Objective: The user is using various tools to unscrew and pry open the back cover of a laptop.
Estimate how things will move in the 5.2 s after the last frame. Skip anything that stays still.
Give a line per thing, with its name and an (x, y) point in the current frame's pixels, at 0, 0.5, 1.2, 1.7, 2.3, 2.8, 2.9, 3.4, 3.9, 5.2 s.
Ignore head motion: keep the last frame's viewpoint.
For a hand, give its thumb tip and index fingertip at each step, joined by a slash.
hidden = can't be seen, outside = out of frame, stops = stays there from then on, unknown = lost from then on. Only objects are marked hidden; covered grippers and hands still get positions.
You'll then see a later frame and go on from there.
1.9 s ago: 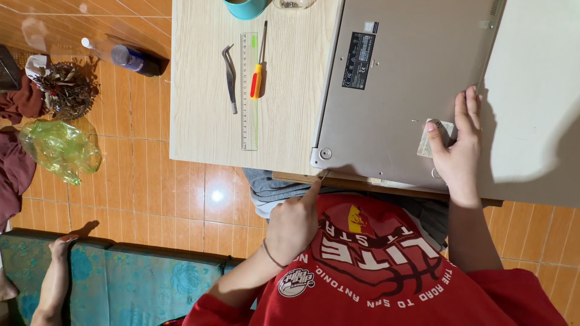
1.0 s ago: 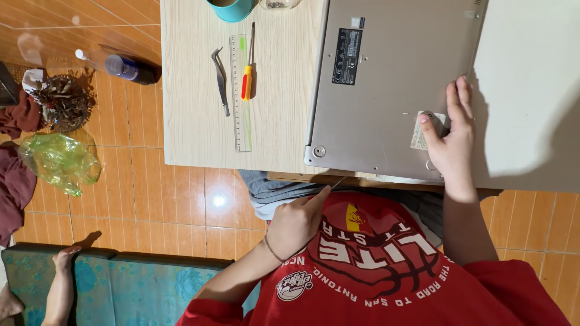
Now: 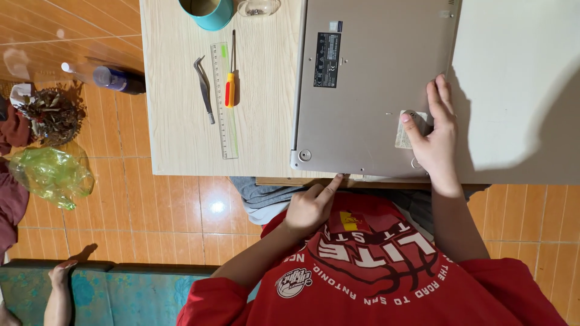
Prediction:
thin yellow-handled screwdriver: (340, 178) (363, 185) (360, 184) (359, 183) (354, 183) (349, 187) (354, 187) (357, 189) (362, 187) (355, 197)
left hand: (328, 195)/(339, 174) (345, 202)/(359, 183) (339, 208)/(355, 183) (340, 204)/(355, 181) (337, 208)/(352, 185) (344, 191)/(349, 201) (353, 193)/(356, 203) (358, 197)/(358, 204) (365, 194)/(364, 205) (351, 207)/(342, 208)
right hand: (403, 115)/(430, 84) (407, 114)/(430, 82) (424, 110)/(425, 85) (426, 109)/(426, 84) (422, 111)/(423, 84) (423, 113)/(423, 87) (423, 113)/(423, 87) (427, 112)/(428, 87) stops

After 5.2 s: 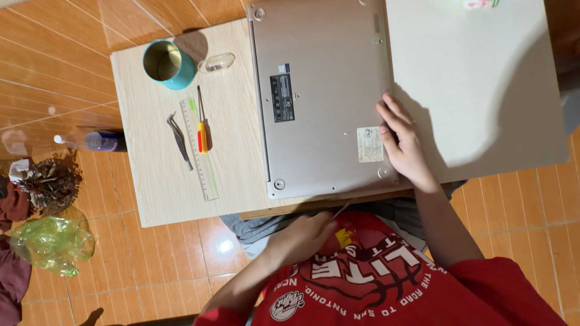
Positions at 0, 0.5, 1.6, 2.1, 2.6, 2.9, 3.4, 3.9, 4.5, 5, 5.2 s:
silver laptop, underside up: (325, 94) (325, 94) (325, 99) (327, 110) (355, 83) (353, 85) (347, 53) (336, 53) stops
thin yellow-handled screwdriver: (336, 215) (360, 168) outside (439, 60) (480, 106) (484, 99) (465, 81) (354, 161) (274, 171) (245, 166) (244, 166)
left hand: (333, 225)/(326, 227) (342, 198)/(340, 164) (269, 213)/(246, 196) (239, 152)/(208, 134) (266, 151)/(222, 120) (289, 186)/(251, 152) (273, 143)/(241, 111) (340, 189)/(313, 147) (257, 187)/(270, 178) (244, 181)/(240, 167) (243, 182)/(238, 166)
right hand: (382, 126)/(378, 104) (342, 185)/(330, 163) outside (441, 68)/(441, 71) (440, 138)/(468, 97) (450, 122)/(476, 92) (435, 103)/(465, 91) (358, 141)/(342, 134) (320, 122)/(319, 122) (354, 56)/(360, 20) (321, 50)/(323, 12)

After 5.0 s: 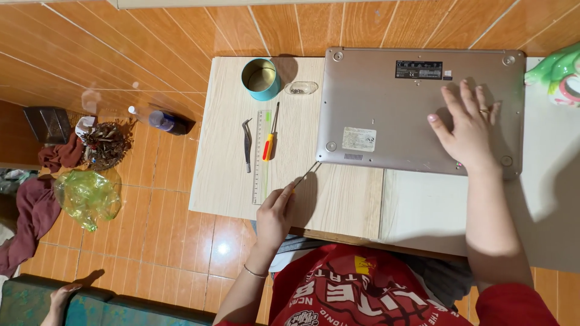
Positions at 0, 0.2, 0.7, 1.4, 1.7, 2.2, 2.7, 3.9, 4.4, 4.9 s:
thin yellow-handled screwdriver: (297, 183) (297, 183) (304, 177) (304, 177) (306, 174) (337, 192) (337, 186) (346, 186) (306, 187) (291, 160)
left hand: (292, 196)/(293, 182) (290, 196)/(293, 181) (299, 192)/(304, 174) (300, 185)/(301, 176) (304, 180)/(305, 173) (332, 212)/(333, 191) (331, 206)/(332, 185) (342, 199)/(345, 181) (314, 187)/(316, 192) (292, 168)/(305, 170)
right hand: (429, 118)/(444, 89) (400, 104)/(411, 73) (379, 98)/(393, 66) (380, 95)/(392, 63) (381, 96)/(394, 64) (379, 96)/(393, 63) (378, 99)/(391, 66) (377, 99)/(391, 65) (420, 85)/(419, 56) (491, 135)/(506, 131)

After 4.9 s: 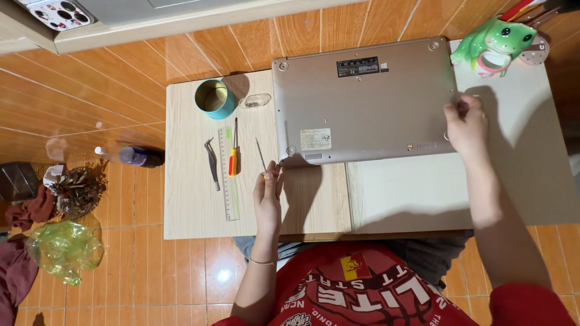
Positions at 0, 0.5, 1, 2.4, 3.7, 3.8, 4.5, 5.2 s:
silver laptop, underside up: (365, 102) (364, 117) (366, 125) (366, 120) stops
thin yellow-handled screwdriver: (264, 167) (252, 157) (298, 184) (344, 201) (400, 224) (399, 223) (391, 223) (395, 216)
left hand: (266, 174)/(279, 174) (254, 161)/(265, 162) (296, 197)/(298, 187) (344, 206)/(346, 209) (400, 233)/(399, 231) (397, 231)/(396, 228) (391, 232)/(388, 228) (394, 225)/(392, 217)
right hand: (447, 105)/(459, 100) (430, 143)/(457, 128) (409, 144)/(442, 116) (367, 121)/(385, 87) (431, 120)/(438, 98) (425, 120)/(431, 97) (418, 124)/(428, 99) (427, 117)/(431, 96)

